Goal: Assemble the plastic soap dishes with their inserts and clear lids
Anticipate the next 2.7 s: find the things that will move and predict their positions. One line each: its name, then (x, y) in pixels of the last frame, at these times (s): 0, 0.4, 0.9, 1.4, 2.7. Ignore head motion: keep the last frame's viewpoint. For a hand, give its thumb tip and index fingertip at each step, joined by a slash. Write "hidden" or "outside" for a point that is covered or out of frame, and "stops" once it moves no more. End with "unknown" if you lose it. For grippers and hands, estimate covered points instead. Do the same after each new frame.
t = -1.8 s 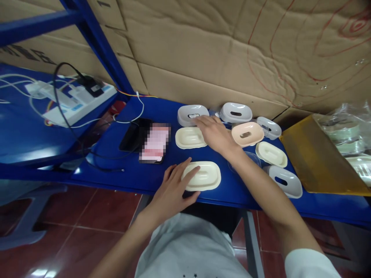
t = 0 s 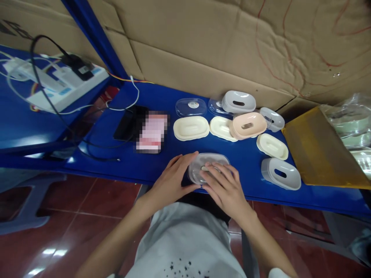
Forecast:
gray slotted soap dish insert: (209, 168) (211, 169) (210, 168) (207, 167) (225, 155)
clear lid with sticker: (209, 169) (210, 169) (209, 167) (209, 165) (226, 153)
left hand: (199, 184)/(200, 154) (199, 185)/(201, 155) (200, 182)/(200, 154) (196, 179)/(197, 156) (191, 152)/(194, 142)
right hand: (205, 185)/(200, 174) (208, 185)/(195, 176) (208, 183)/(195, 175) (243, 177)/(238, 160) (228, 175)/(225, 160)

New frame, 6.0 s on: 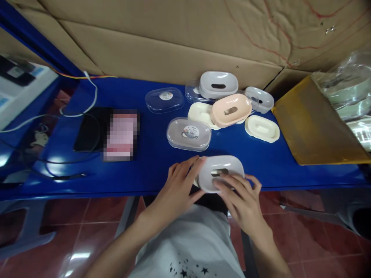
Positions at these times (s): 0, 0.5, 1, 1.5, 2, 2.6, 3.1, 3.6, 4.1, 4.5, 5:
cream soap dish base: (262, 128) (262, 128) (262, 128) (262, 128) (262, 128) (262, 128) (262, 128) (275, 160) (217, 176) (193, 177) (179, 180)
gray slotted soap dish insert: (221, 173) (211, 172) (212, 173) (211, 173) (211, 175) (208, 177) (208, 179) (239, 159) (255, 145) stops
peach slotted soap dish insert: (231, 110) (231, 110) (231, 110) (231, 110) (231, 110) (231, 110) (231, 110) (231, 110) (231, 110) (223, 110) (196, 179)
clear lid with sticker: hidden hidden hidden (263, 107) (273, 110) (208, 176) (209, 178) (240, 158) (255, 142) stops
left hand: (204, 186)/(206, 159) (203, 186)/(206, 167) (202, 185)/(207, 166) (201, 184)/(207, 165) (201, 185)/(204, 160) (200, 188)/(203, 160) (200, 187)/(204, 162) (227, 167)/(233, 144) (206, 189)/(209, 176) (185, 184)/(187, 178) (198, 186)/(189, 153)
right hand: (224, 190)/(214, 183) (257, 145)/(261, 128) (256, 126)/(255, 109) (261, 116)/(260, 104) (271, 126)/(281, 108) (223, 187)/(220, 169) (222, 189)/(219, 173) (270, 174)/(266, 163) (229, 172)/(219, 158) (227, 123)/(221, 115) (207, 187)/(196, 179)

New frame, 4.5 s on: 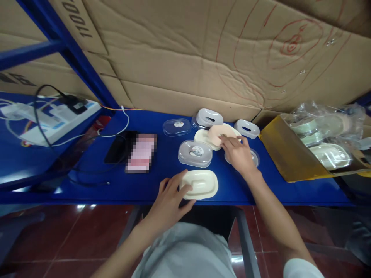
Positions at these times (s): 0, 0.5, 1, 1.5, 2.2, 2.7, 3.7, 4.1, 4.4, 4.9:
cream soap dish base: (199, 185) (187, 184) hidden hidden hidden hidden hidden hidden hidden hidden
cream soap dish base: (203, 138) (203, 138) (203, 138) (203, 138) (203, 138) (203, 138) (203, 138) (203, 138) (203, 138) (217, 151)
peach slotted soap dish insert: (221, 136) (209, 180) (203, 180) (206, 180) (207, 184) (205, 182) (207, 186) (196, 178) (186, 165) (182, 152)
clear lid with sticker: (177, 127) (177, 127) (177, 127) (177, 127) (177, 127) (175, 121) (208, 184) (197, 176) (187, 163) (182, 150)
left hand: (190, 196)/(192, 190) (201, 198)/(196, 166) (199, 197)/(201, 178) (201, 198)/(200, 179) (202, 201)/(204, 182) (196, 200)/(201, 177) (198, 198)/(202, 172) (195, 191)/(196, 173) (186, 174)/(181, 159) (200, 185)/(208, 171)
right hand: (224, 145)/(220, 139) (210, 196)/(202, 186) (214, 192)/(203, 181) (218, 150)/(210, 144) (206, 156)/(196, 147) (181, 134)/(171, 114) (213, 202)/(207, 183) (210, 188)/(209, 163) (243, 167)/(238, 156) (219, 161)/(215, 156)

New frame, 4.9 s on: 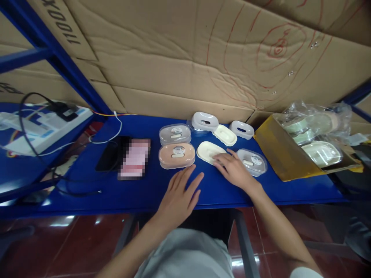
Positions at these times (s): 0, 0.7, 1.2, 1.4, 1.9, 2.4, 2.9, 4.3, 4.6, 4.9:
cream soap dish base: (211, 153) (201, 180) hidden hidden hidden hidden hidden hidden hidden hidden
gray slotted soap dish insert: (205, 121) (211, 153) (196, 183) (193, 184) (193, 184) (201, 179) (200, 182) (192, 183) (195, 183) (195, 182)
clear lid with sticker: (191, 124) (191, 124) (191, 124) (191, 124) (199, 126) (206, 150) (198, 180) (187, 182) (192, 182) (193, 181)
clear lid with sticker: hidden (197, 127) (197, 127) (197, 127) (200, 129) (206, 152) (206, 152) (206, 152) (203, 144) (201, 134)
left hand: (195, 189)/(203, 174) (195, 196)/(200, 178) (189, 200)/(191, 179) (188, 200)/(191, 181) (183, 199)/(188, 182) (193, 193)/(192, 169) (190, 198)/(192, 174) (190, 199)/(190, 175) stops
right hand: (214, 163)/(210, 158) (220, 168)/(212, 158) (208, 201)/(195, 195) (208, 197)/(196, 189) (198, 130)/(200, 122) (223, 156)/(220, 145) (210, 197)/(202, 190) (203, 199)/(194, 179) (211, 158)/(205, 153) (213, 150)/(210, 153)

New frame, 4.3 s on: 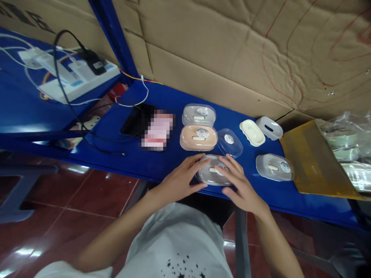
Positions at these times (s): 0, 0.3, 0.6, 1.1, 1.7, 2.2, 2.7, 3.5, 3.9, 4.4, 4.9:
cream soap dish base: (252, 133) (252, 133) (252, 133) (252, 130) (251, 170) (212, 170) (213, 175) (208, 173) (204, 173) (206, 167) (191, 152)
gray slotted soap dish insert: (215, 171) (218, 171) (219, 171) (224, 164) (238, 138) (234, 132) stops
gray slotted soap dish insert: (270, 128) (270, 128) (270, 128) (270, 128) (270, 128) (270, 128) (270, 128) (270, 128) (270, 128) (269, 127) (237, 168)
clear lid with sticker: (216, 169) (218, 169) (220, 169) (225, 162) (240, 136) (235, 131) stops
clear lid with sticker: (230, 143) (233, 133) (238, 122) (238, 122) (238, 122) (233, 116) (253, 123) (239, 160) (247, 152) (257, 154) (257, 154)
left hand: (205, 184)/(211, 162) (203, 183)/(210, 162) (203, 183)/(211, 163) (211, 174)/(215, 156) (221, 153)/(230, 133) (202, 181)/(210, 172) (197, 184)/(209, 162) (193, 182)/(198, 178) (189, 182)/(190, 184) (195, 179)/(193, 178) (177, 170)/(176, 168)
right hand: (221, 188)/(216, 167) (235, 150)/(228, 144) (240, 143)/(233, 145) (251, 141)/(252, 134) (257, 190)/(252, 181) (233, 125)/(232, 120) (245, 139)/(254, 113) (239, 172)/(238, 156) (253, 143)/(250, 133) (266, 137)/(266, 129) (238, 184)/(232, 171)

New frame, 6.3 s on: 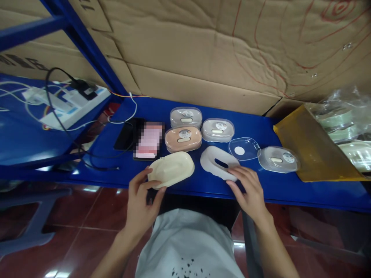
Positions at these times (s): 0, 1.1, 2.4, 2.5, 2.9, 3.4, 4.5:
peach slotted soap dish insert: (183, 139) (183, 139) (183, 139) (183, 139) (183, 139) (183, 139) (208, 177)
gray slotted soap dish insert: (220, 163) (203, 176) (204, 177) (204, 177) (204, 176) (204, 175) (249, 122)
clear lid with sticker: (184, 137) (184, 137) (184, 137) (184, 137) (184, 137) (184, 137) (224, 151)
clear lid with sticker: (244, 148) (242, 149) (206, 175) (205, 175) (206, 174) (205, 173) (250, 120)
left hand: (161, 187)/(160, 185) (193, 187)/(194, 176) (196, 191)/(200, 174) (195, 191)/(198, 173) (196, 192)/(195, 172) (197, 192)/(195, 168) (201, 179)/(206, 163)
right hand: (229, 182)/(227, 170) (238, 162)/(235, 157) (217, 189)/(211, 175) (216, 189)/(209, 176) (219, 190)/(208, 179) (218, 189)/(208, 178) (230, 162)/(228, 148)

